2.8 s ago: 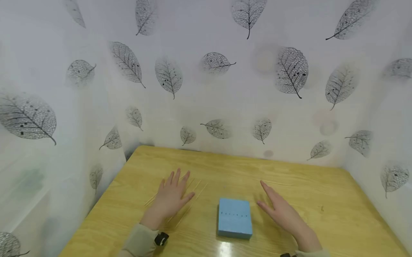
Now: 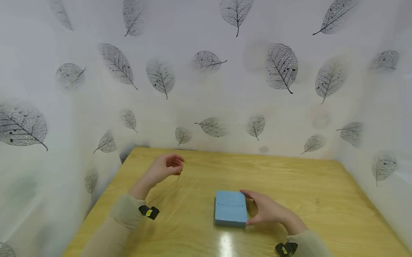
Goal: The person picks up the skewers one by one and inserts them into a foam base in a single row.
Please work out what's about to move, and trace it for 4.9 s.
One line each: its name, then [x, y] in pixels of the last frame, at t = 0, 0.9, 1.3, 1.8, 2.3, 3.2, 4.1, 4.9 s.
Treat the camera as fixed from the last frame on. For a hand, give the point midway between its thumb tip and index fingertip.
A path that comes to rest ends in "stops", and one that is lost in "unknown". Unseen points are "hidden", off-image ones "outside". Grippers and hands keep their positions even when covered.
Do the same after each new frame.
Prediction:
thin wooden skewer: [180, 168] [236, 173] [241, 177] [243, 180] stops
left hand: [183, 165] [237, 175] [241, 177] [243, 182] [241, 182] [170, 172] [165, 184] [165, 189]

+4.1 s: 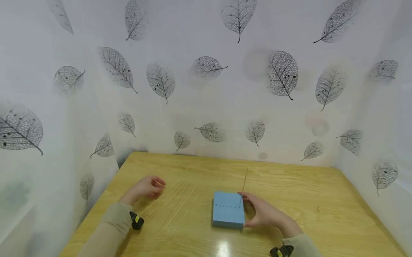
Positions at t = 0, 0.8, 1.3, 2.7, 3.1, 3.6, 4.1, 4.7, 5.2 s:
thin wooden skewer: [161, 196] [161, 196] [161, 192] [212, 171] [225, 174] [237, 183] [238, 183] stops
left hand: [163, 189] [164, 195] [163, 189] [212, 168] [226, 176] [238, 184] [240, 185] [240, 188] [240, 189]

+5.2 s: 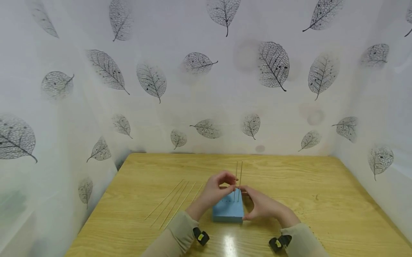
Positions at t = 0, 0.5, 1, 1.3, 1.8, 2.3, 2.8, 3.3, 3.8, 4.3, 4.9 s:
thin wooden skewer: [164, 200] [164, 200] [164, 200] [164, 200] [164, 200] [164, 200] [164, 200] [163, 198] [162, 195] [171, 181] [190, 175]
left hand: [236, 184] [225, 178] [182, 175] [168, 179] [164, 188] [165, 192] [167, 194] [165, 196] [165, 189] [173, 179] [191, 173]

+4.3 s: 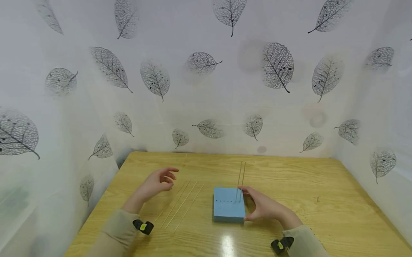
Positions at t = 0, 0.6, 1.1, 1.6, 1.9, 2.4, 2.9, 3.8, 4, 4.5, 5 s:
thin wooden skewer: [173, 180] [192, 174] [211, 170] [221, 171] [226, 175] [232, 179] [232, 181] stops
left hand: [175, 178] [194, 172] [211, 172] [222, 174] [227, 176] [232, 180] [233, 182] [234, 183] [234, 183] [215, 176] [186, 176]

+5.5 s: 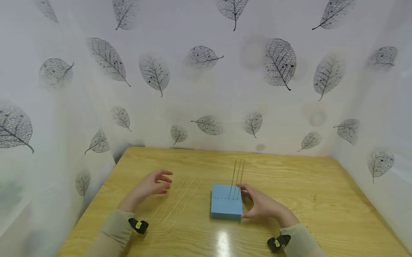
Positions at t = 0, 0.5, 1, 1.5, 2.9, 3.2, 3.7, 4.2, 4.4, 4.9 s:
thin wooden skewer: [167, 200] [167, 200] [167, 200] [166, 199] [167, 187] [177, 177] [193, 172] [214, 173] [220, 175] [228, 177]
left hand: [170, 179] [170, 188] [171, 192] [171, 192] [170, 179] [177, 174] [195, 169] [215, 173] [221, 173] [229, 176]

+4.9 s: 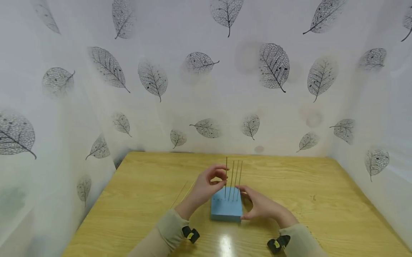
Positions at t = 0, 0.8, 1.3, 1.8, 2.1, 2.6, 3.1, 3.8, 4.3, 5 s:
left hand: [227, 177] [227, 176] [227, 177] [228, 179] [228, 180] [205, 174] [177, 175] [170, 181] [173, 187] [176, 192]

